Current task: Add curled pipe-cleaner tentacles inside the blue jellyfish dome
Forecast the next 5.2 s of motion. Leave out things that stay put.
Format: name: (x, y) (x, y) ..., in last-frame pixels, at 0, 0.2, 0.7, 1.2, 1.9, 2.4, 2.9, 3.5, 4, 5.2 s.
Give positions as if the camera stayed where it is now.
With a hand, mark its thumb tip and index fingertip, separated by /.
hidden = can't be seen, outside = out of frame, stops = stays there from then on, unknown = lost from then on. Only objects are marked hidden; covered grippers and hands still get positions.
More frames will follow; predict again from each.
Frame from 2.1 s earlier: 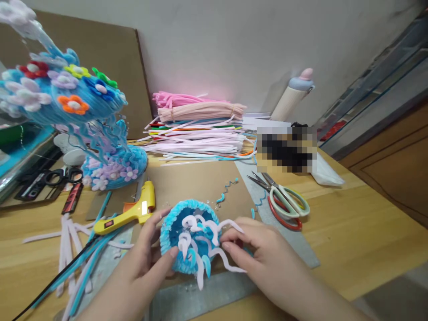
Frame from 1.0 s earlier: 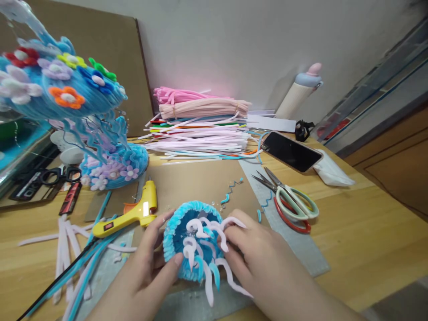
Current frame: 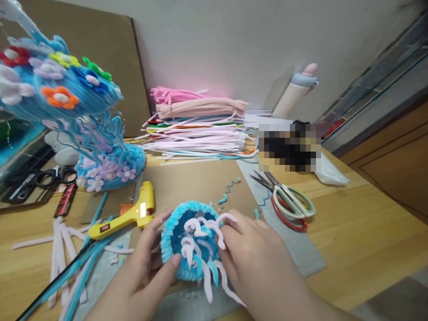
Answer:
right hand: (226, 240)/(218, 241) (224, 240)/(217, 244) (246, 234)/(241, 246) (232, 250)/(221, 249) (211, 243)/(206, 247) (210, 246)/(207, 247) (212, 244)/(208, 249) (212, 240)/(214, 243) (205, 228)/(209, 233) (205, 229)/(208, 231)

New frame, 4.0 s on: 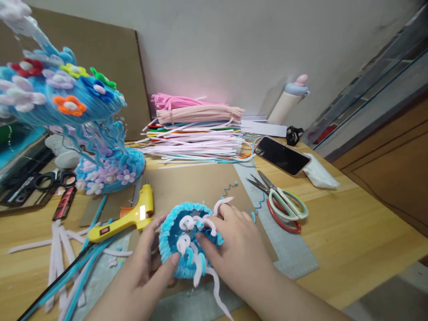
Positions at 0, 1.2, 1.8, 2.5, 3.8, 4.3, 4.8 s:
left hand: (181, 242)/(171, 215) (182, 244)/(171, 214) (183, 243)/(170, 215) (183, 247)/(169, 215) (183, 245)/(171, 215) (169, 236)/(166, 216) unknown
right hand: (203, 230)/(207, 235) (203, 231)/(206, 233) (202, 233)/(204, 234) (203, 233)/(204, 234) (204, 235)/(204, 236) (229, 249)/(225, 249) (229, 210)/(233, 220)

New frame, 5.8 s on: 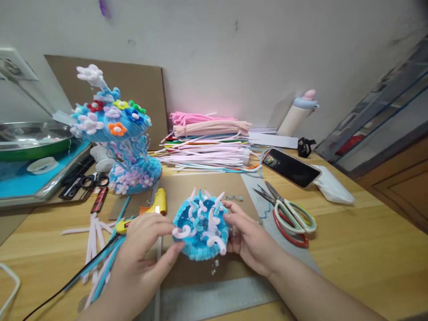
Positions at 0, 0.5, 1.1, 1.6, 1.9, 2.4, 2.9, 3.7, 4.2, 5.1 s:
blue pipe-cleaner jellyfish dome: (201, 228) (200, 226) (201, 231) (204, 229) (201, 237) (203, 242) (198, 245) (196, 248) stops
left hand: (176, 238)/(180, 235) (179, 238)/(181, 224) (181, 233)/(186, 221) (184, 232)/(189, 222) (181, 233)/(185, 228) (178, 265)/(186, 245) (178, 239)/(182, 234) (176, 245)/(186, 235) (175, 243)/(184, 240) (175, 248)/(183, 248)
right hand: (221, 213)/(217, 207) (215, 223)/(221, 211) (226, 218)/(223, 206) (220, 214)/(212, 202) (215, 220)/(209, 208) (216, 220)/(208, 211) (212, 227)/(205, 215) (212, 232)/(203, 219) stops

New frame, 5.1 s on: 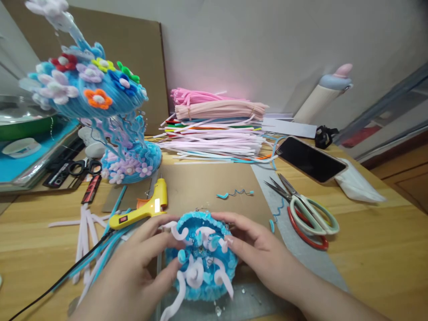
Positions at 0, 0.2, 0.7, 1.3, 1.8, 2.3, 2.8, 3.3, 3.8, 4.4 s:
left hand: (177, 252)/(187, 253) (177, 253)/(188, 250) (180, 253)/(186, 254) (180, 253)/(184, 251) (169, 245)/(180, 237) (169, 253)/(169, 231) (177, 257)/(187, 244) (180, 255)/(190, 242) (178, 255)/(189, 242) (176, 270)/(187, 242)

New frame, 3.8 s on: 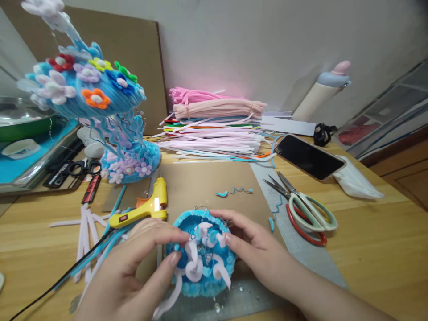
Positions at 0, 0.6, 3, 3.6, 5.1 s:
curled blue pipe-cleaner tentacle: (235, 190) (235, 190) (235, 190) (235, 190) (262, 196)
left hand: (177, 252)/(188, 239) (175, 266)/(186, 239) unknown
right hand: (220, 234)/(208, 214) (222, 230)/(207, 215) (219, 234)/(206, 216) (219, 232)/(214, 212) (253, 184)/(253, 188)

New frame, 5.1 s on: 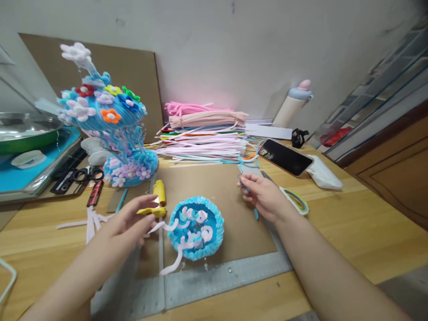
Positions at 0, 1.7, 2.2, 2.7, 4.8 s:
yellow hot glue gun: (151, 210) (72, 264) outside outside hidden
curled blue pipe-cleaner tentacle: (245, 189) (271, 198) (294, 246) (278, 286) (269, 289)
left hand: (160, 212)/(159, 200) (90, 265)/(95, 270) outside outside unknown
right hand: (238, 179)/(239, 184) (252, 207)/(261, 207) (255, 250)/(266, 259) (263, 298)/(271, 294) (252, 315)/(259, 303)

